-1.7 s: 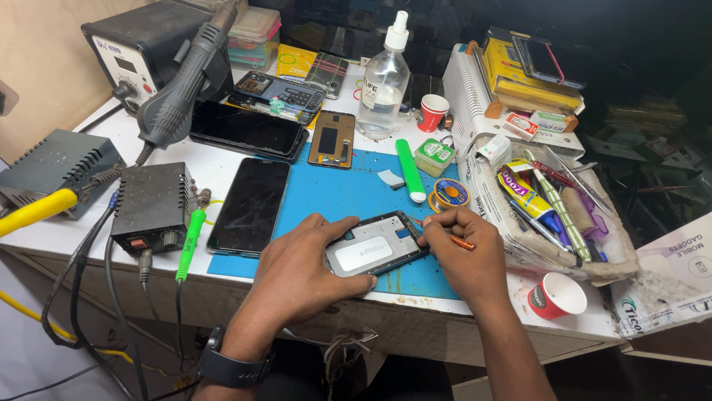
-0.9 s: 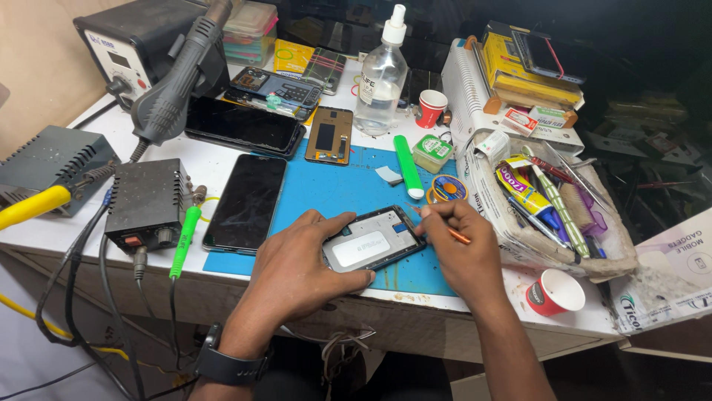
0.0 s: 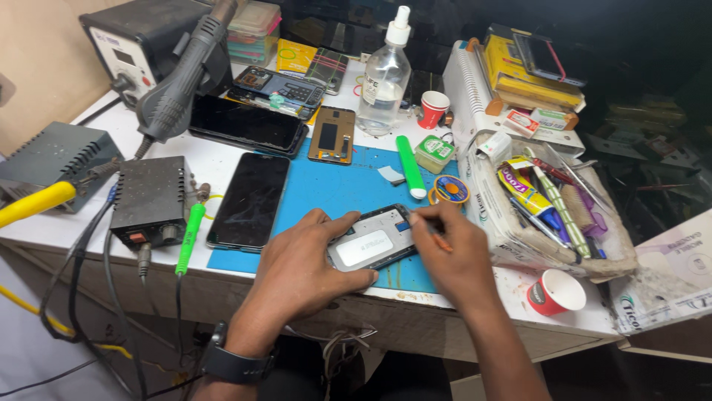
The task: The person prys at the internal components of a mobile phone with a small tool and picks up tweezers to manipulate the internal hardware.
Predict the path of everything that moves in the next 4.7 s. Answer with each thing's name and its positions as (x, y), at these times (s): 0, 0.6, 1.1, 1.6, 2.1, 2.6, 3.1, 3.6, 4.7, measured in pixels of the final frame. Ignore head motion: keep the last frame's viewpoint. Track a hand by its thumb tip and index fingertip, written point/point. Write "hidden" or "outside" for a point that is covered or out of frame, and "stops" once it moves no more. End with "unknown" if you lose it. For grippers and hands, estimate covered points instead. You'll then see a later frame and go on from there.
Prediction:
opened phone frame with silver plate: (373, 239) (376, 241) (375, 240) (375, 243) (377, 247) (376, 248) (375, 247) (375, 248) (353, 245)
left hand: (370, 281)/(353, 212) (370, 280)/(353, 213) (371, 281)/(350, 216) (372, 281)/(351, 217) (374, 285)/(354, 224) (371, 285)/(352, 224) (372, 287)/(353, 225) (372, 285)/(352, 228) (349, 283)/(327, 220)
right hand: (415, 221)/(420, 217) (426, 218)/(423, 224) (422, 216)/(421, 222) (422, 215)/(421, 223) (425, 216)/(424, 224) (423, 225)/(423, 217) (420, 223)/(419, 218) (422, 221)/(422, 223) (453, 355)/(448, 325)

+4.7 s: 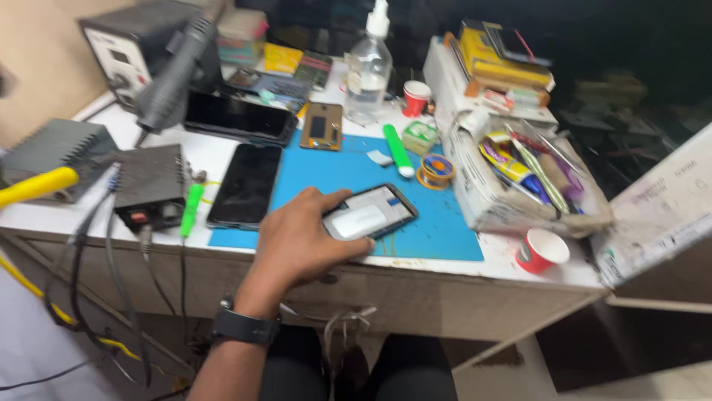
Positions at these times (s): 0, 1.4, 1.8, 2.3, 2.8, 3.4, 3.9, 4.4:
small orange-handled pry tool: hidden (459, 200) (455, 201) (457, 200) (455, 200) (442, 193) (455, 182) (469, 169)
opened phone frame with silver plate: (369, 214) (388, 217) stops
left hand: (367, 247)/(344, 194) (385, 250)/(367, 196) stops
right hand: (469, 301)/(463, 275) (437, 193)/(437, 195) (432, 193)/(433, 195) (437, 192)/(437, 195) (435, 191)/(436, 193) (422, 194)/(420, 184) (421, 193)/(424, 180) (451, 164)/(468, 167)

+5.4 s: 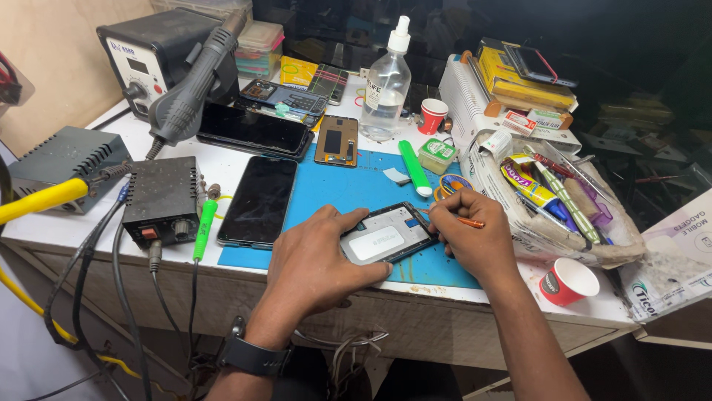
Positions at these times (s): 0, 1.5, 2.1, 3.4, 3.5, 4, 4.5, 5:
small orange-handled pry tool: (457, 219) (456, 220) (451, 217) (437, 217) stops
opened phone frame with silver plate: (386, 236) (388, 238) (387, 237) (365, 239) stops
left hand: (383, 270)/(360, 216) (385, 276)/(362, 219) (384, 275)/(358, 221) (365, 267)/(337, 219) stops
right hand: (433, 209)/(435, 214) (434, 211)/(435, 213) (430, 209)/(429, 212) (417, 208)/(416, 211) stops

